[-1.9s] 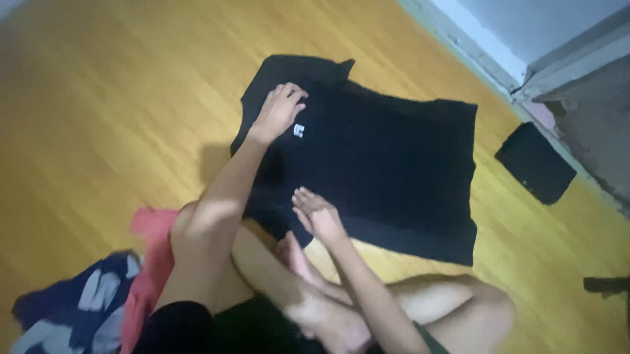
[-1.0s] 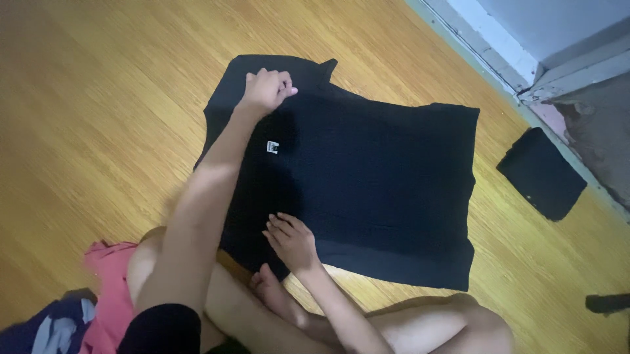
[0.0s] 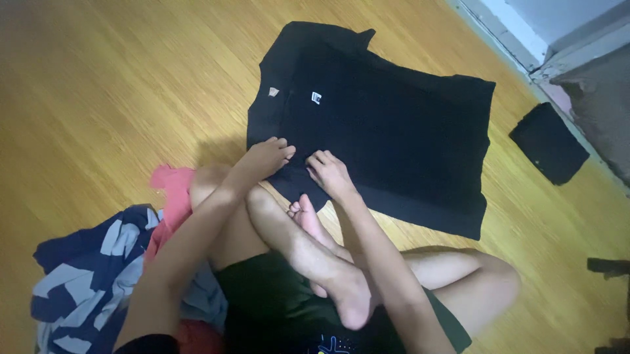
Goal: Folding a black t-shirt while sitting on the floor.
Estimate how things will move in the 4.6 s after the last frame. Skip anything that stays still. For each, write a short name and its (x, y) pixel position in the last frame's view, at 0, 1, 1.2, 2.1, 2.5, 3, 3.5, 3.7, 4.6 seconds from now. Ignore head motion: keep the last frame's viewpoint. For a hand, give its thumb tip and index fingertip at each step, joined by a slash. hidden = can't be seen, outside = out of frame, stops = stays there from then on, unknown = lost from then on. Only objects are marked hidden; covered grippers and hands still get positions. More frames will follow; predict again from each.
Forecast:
black t-shirt with white label: (384, 128) (383, 120) (385, 123) (385, 124) (383, 123) (389, 123) (389, 104) (388, 93) (382, 89)
left hand: (287, 161)/(289, 154) (294, 159)/(300, 146) (291, 162)/(303, 156) (292, 164)/(302, 158) (290, 158)/(300, 154) (295, 142)/(304, 127) (311, 71)/(307, 69) (311, 50)/(307, 49) (314, 41)/(308, 33)
right hand: (309, 170)/(308, 162) (323, 184)/(311, 157) (326, 182)/(313, 160) (466, 207)/(465, 191) (468, 203)/(467, 196) (481, 180)/(481, 174) (506, 139)/(503, 136) (508, 110)/(502, 110) (494, 83)/(499, 81)

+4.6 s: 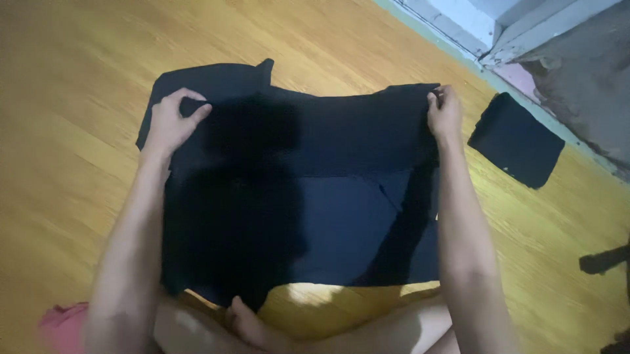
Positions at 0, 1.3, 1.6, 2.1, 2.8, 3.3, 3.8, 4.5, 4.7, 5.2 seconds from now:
black t-shirt with white label: (310, 136) (313, 161) (313, 210) (319, 209) (311, 210) (311, 214) (318, 199) (311, 196) stops
left hand: (210, 108)/(201, 98) (205, 176)/(193, 156) (199, 259)/(210, 235) (208, 241)/(217, 236) (201, 193)/(196, 206) (198, 210)/(176, 205) (291, 237)/(292, 229) (288, 235)/(285, 233) (286, 238)/(284, 233) (278, 242)/(285, 232)
right hand: (432, 96)/(438, 93) (446, 160)/(446, 149) (430, 229)/(433, 219) (431, 239)/(423, 225) (424, 183)/(426, 191) (435, 167)/(435, 173) (435, 217)/(438, 216) (429, 208)/(438, 207) (428, 210)/(432, 215) (427, 217)/(432, 216)

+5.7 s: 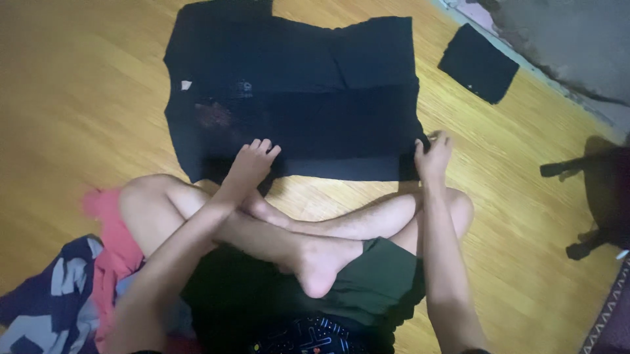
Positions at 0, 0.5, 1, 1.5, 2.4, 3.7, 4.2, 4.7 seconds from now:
black t-shirt with white label: (307, 126) (316, 125) (314, 122) (314, 125) (311, 127) (320, 124) (309, 128) (308, 127)
left hand: (266, 162)/(275, 150) (259, 156)/(264, 150) (263, 158)/(265, 146) (287, 154)/(281, 149) (279, 161)/(289, 150) (262, 153)/(259, 144) (276, 130)/(272, 105) (279, 131)/(272, 104)
right hand: (416, 141)/(429, 137) (314, 162)/(312, 152) (397, 148)/(389, 139) (412, 153)/(414, 149) (403, 158)/(405, 144) (425, 143)/(423, 148) (271, 131)/(277, 104) (365, 122)/(376, 98)

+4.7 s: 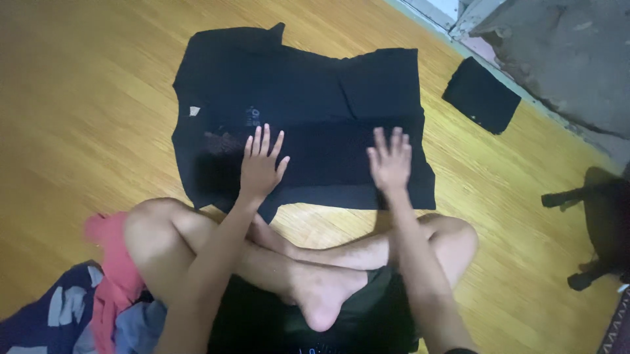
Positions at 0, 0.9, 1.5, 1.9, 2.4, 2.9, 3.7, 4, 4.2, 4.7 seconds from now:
left hand: (287, 157)/(281, 131) (284, 156)/(279, 132) (284, 156)/(278, 132) (282, 157)/(277, 132) (282, 158)/(278, 133) (284, 160)/(280, 136) (269, 151)/(266, 125) (271, 148)/(268, 123) (272, 148)/(270, 123) (208, 134)/(203, 141)
right hand: (371, 149)/(382, 127) (417, 125)/(427, 121) (423, 123)/(418, 121) (419, 121)/(417, 124) (424, 120)/(424, 130) (427, 126)/(425, 125) (328, 144)/(337, 119) (406, 139)/(425, 120) (385, 148)/(393, 126) (318, 146)/(329, 120)

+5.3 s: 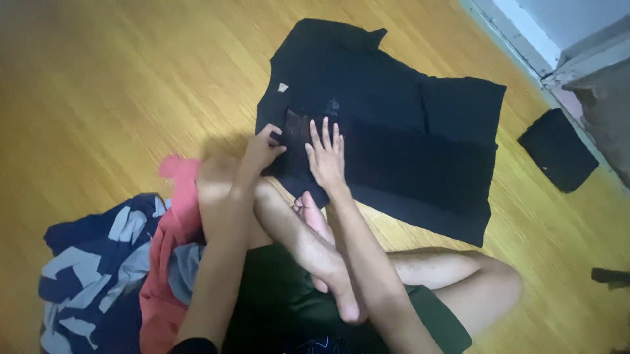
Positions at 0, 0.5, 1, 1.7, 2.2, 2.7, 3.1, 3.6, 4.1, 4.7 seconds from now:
left hand: (287, 143)/(279, 129) (294, 160)/(283, 138) (291, 155)/(284, 134) (296, 153)/(281, 141) (304, 158)/(288, 140) (293, 161)/(283, 141) (267, 164)/(269, 151) (299, 153)/(292, 146) (300, 160)/(286, 138) (304, 162)/(293, 145)
right hand: (305, 147)/(311, 122) (312, 165)/(317, 150) (310, 168)/(307, 157) (319, 153)/(328, 146) (319, 159)/(328, 146) (320, 159)/(329, 146) (313, 175)/(318, 158) (320, 169)/(321, 157) (320, 172)/(322, 161) (317, 173)/(321, 163)

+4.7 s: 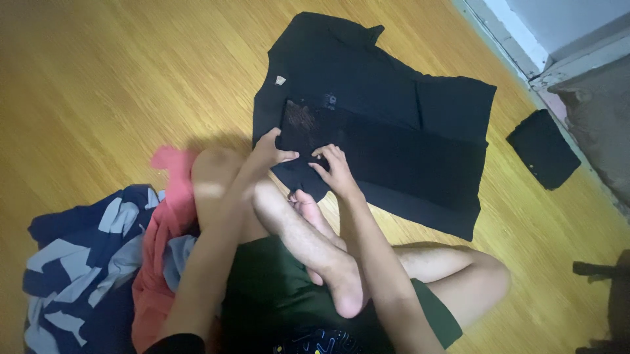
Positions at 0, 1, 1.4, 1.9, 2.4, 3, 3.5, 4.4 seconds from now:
black t-shirt with white label: (377, 151) (377, 159) (375, 162) (373, 163) (368, 164) stops
left hand: (298, 155)/(286, 138) (288, 150)/(277, 137) (293, 141)/(290, 122) (288, 146)/(292, 129) (285, 146)/(289, 129) stops
right hand: (310, 165)/(314, 155) (295, 147)/(306, 122) (302, 141)/(315, 118) (335, 145)/(349, 124) (456, 171)/(479, 163) (465, 162)/(472, 169) (470, 155)/(474, 158) (460, 159)/(468, 165)

